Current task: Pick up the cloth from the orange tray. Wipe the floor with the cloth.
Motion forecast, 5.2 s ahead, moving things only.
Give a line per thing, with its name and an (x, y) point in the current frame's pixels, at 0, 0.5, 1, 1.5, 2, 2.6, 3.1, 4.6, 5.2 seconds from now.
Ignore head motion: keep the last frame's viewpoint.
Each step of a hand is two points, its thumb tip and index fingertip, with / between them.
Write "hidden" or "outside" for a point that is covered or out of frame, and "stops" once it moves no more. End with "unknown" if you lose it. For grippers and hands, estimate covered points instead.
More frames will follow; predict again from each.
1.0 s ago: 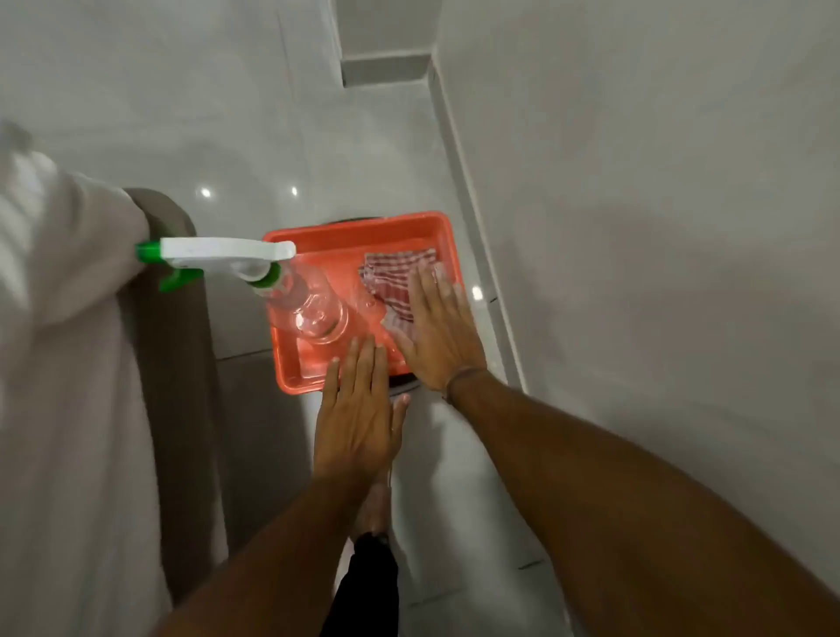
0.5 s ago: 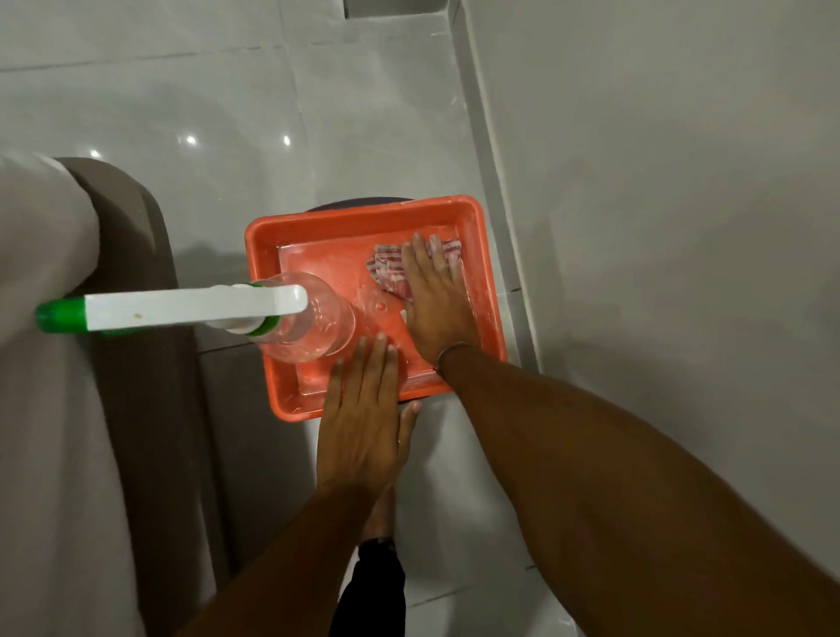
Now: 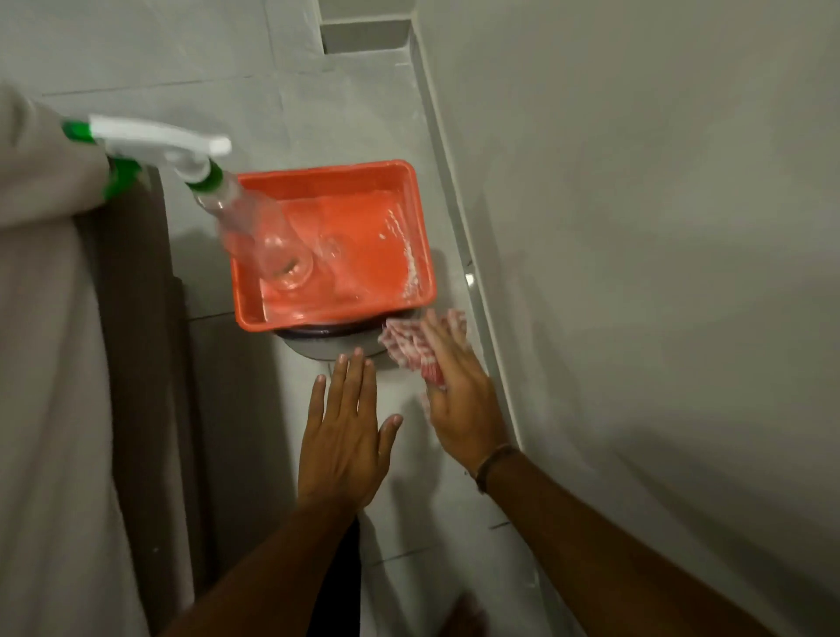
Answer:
red and white checked cloth: (421, 343) (456, 420) (451, 361) (462, 364) (481, 447) (487, 470) (469, 389) (460, 358) (498, 511)
left hand: (394, 410)/(362, 364) (430, 461)/(407, 421) (416, 438)/(401, 404) stops
right hand: (427, 370)/(431, 317) (455, 438)/(458, 404) (440, 374)/(453, 348) (453, 386)/(468, 354) (479, 458)/(488, 432) (482, 481)/(490, 455) (464, 416)/(479, 388) (453, 374)/(469, 347) (496, 528)/(508, 498)

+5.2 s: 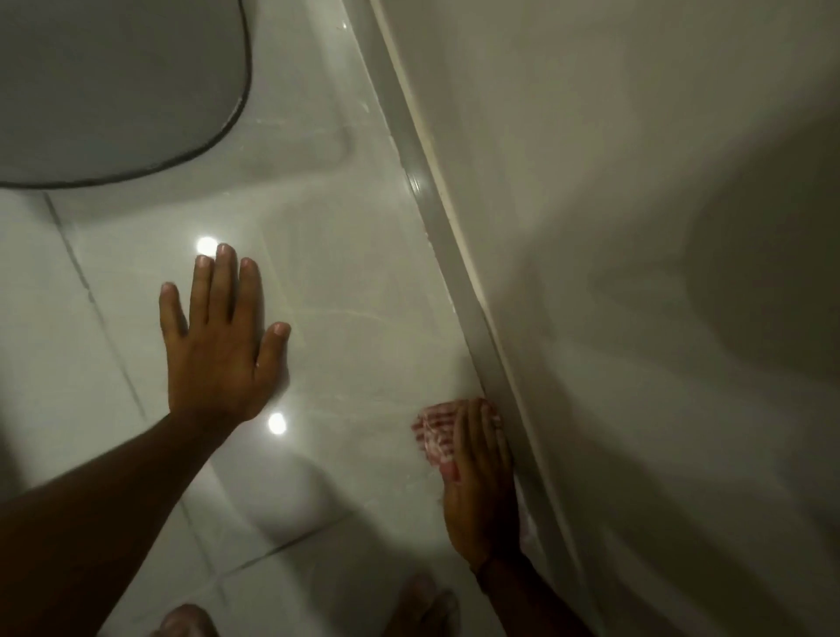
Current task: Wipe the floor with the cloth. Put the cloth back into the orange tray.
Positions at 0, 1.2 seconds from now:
left hand: (278, 322)/(239, 260) outside

